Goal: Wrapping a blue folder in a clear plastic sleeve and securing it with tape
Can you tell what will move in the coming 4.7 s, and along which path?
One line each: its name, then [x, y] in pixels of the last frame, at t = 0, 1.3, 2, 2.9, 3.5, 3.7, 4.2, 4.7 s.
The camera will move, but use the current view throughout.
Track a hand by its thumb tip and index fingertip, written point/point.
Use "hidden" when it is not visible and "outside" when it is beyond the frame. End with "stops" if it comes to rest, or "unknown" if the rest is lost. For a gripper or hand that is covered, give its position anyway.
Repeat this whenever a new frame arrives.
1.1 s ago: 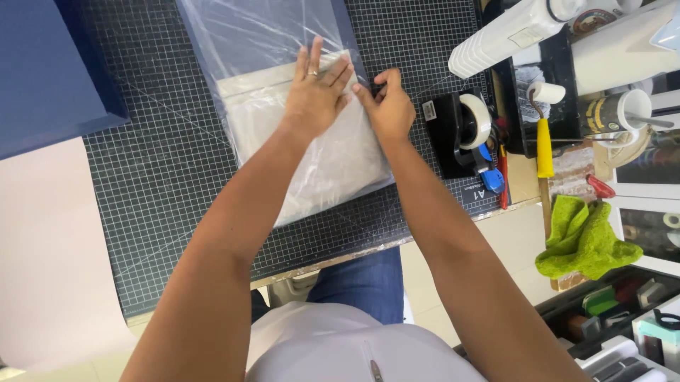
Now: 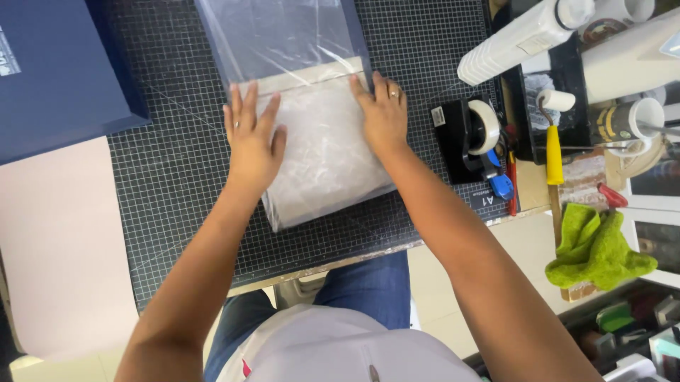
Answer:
blue folder in clear plastic sleeve: [299, 83] [298, 155] [296, 168] [204, 222] [202, 214] [213, 198] [208, 223] [210, 224]
left hand: [280, 123]/[277, 95] [264, 247]/[251, 231] [252, 303]/[245, 293] [91, 326]/[85, 308] [56, 229]/[22, 218] [126, 204]/[84, 180] [348, 292]/[357, 254] [356, 271]/[371, 261]
right hand: [377, 102]/[353, 75] [360, 219]/[365, 215] [360, 249]/[383, 260] [340, 232]/[340, 228] [366, 198]/[378, 174] [369, 210]/[387, 191] [362, 259]/[366, 256] [365, 252]/[367, 252]

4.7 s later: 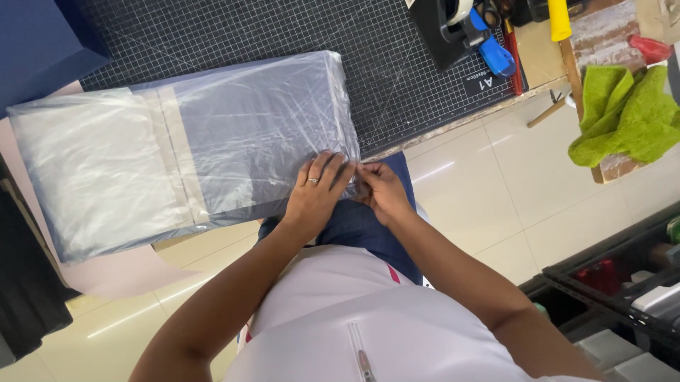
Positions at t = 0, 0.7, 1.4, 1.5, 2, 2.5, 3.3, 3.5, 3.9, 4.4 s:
blue folder in clear plastic sleeve: [189, 152] [190, 150] [188, 154] [188, 156] [185, 143] [189, 137] [188, 155] [185, 155] [188, 159] [175, 160]
left hand: [343, 179]/[354, 164] [338, 183]/[358, 164] [347, 188]/[352, 165] [346, 160]/[349, 156] [377, 141]/[368, 148] [368, 146]/[355, 149] [210, 227]/[176, 230] [150, 240]/[132, 256] [147, 226]/[149, 238] [171, 225]/[180, 225]
right hand: [357, 166]/[361, 169] [348, 171]/[346, 170] [354, 165]/[357, 166] [353, 168]/[359, 163] [358, 170]/[371, 159] [355, 173]/[361, 166] [345, 160]/[348, 147] [295, 199]/[289, 164] [266, 216]/[223, 201] [217, 213]/[182, 210]

